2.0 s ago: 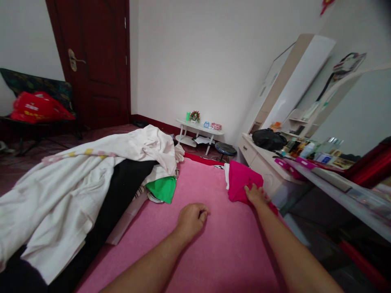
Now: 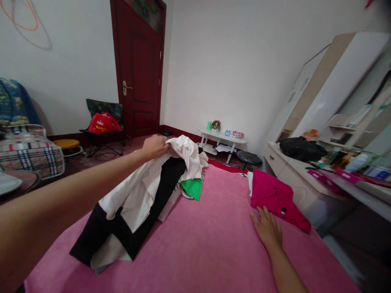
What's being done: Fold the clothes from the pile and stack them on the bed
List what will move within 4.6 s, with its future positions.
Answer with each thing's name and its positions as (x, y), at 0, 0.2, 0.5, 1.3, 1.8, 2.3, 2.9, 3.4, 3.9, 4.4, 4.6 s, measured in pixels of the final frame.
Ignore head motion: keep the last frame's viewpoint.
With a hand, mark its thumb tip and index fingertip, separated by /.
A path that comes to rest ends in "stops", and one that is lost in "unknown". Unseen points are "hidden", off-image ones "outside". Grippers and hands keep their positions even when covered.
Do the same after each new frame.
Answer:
white long-sleeved shirt: (150, 175) (148, 162) (199, 243) stops
left hand: (173, 144)/(169, 144) (220, 156)/(212, 158) outside/(268, 271) outside/(267, 268) outside/(267, 267) outside/(267, 267) outside/(267, 268) outside/(267, 268) outside/(267, 268) stops
right hand: (254, 213)/(259, 207) (258, 212)/(264, 207) (284, 218)/(282, 215) (266, 215)/(265, 214) (266, 216)/(264, 215) (265, 216)/(263, 214) (265, 218)/(262, 215) stops

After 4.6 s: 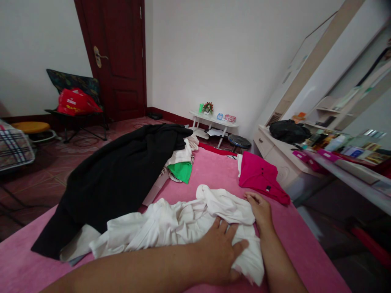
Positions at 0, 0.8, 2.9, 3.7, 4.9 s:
white long-sleeved shirt: (185, 224) (186, 224) (222, 213) (241, 200) (217, 210)
left hand: (246, 275)/(249, 239) (246, 275)/(249, 239) (201, 173)/(201, 175) (192, 170)/(193, 168) (193, 160)/(192, 160)

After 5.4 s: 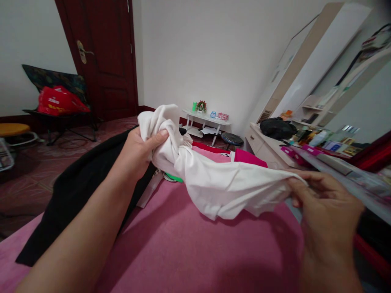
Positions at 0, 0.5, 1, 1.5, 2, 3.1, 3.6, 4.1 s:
white long-sleeved shirt: (220, 183) (219, 208) (218, 197) (217, 194) (217, 194) (217, 198) (226, 179) (213, 170)
right hand: (292, 176)/(295, 172) (315, 177)/(324, 172) (245, 191)/(244, 188) unknown

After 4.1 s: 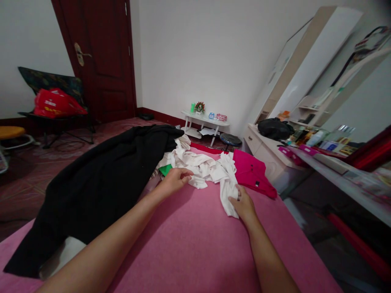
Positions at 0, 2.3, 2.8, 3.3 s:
white long-sleeved shirt: (211, 171) (211, 240) (211, 249) (208, 238)
left hand: (190, 177)/(193, 175) (173, 263)/(176, 265) (170, 285)/(183, 259) (179, 182)/(187, 170)
right hand: (229, 195)/(234, 186) (266, 217)/(263, 216) (262, 233)/(258, 229) (275, 175)/(278, 173)

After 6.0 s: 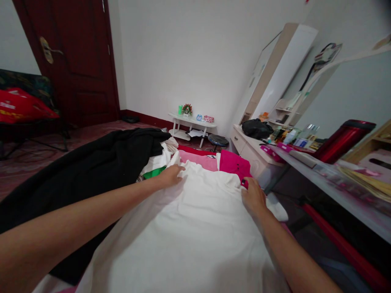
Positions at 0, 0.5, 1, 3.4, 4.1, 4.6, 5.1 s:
white long-sleeved shirt: (199, 232) (195, 226) (197, 211) (205, 217) (203, 213) (204, 214) hidden
left hand: (180, 179)/(185, 170) (183, 169)/(181, 165) (187, 149)/(187, 135) (198, 205)/(198, 191) (197, 205)/(197, 190) (196, 211)/(196, 194) unknown
right hand: (244, 188)/(244, 178) (225, 182)/(228, 184) (230, 155)/(237, 148) unknown

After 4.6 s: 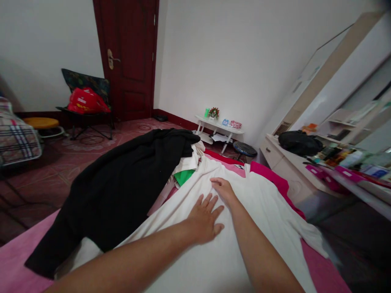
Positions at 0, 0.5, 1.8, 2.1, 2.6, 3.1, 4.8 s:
white long-sleeved shirt: (232, 232) hidden (243, 230) (240, 220) (239, 216) (240, 217) (248, 223)
right hand: (213, 184)/(209, 180) (213, 187)/(210, 184) (222, 185)/(221, 181) (209, 180)/(207, 174) (206, 167)/(203, 165) (202, 174)/(205, 170) (250, 185)/(247, 177)

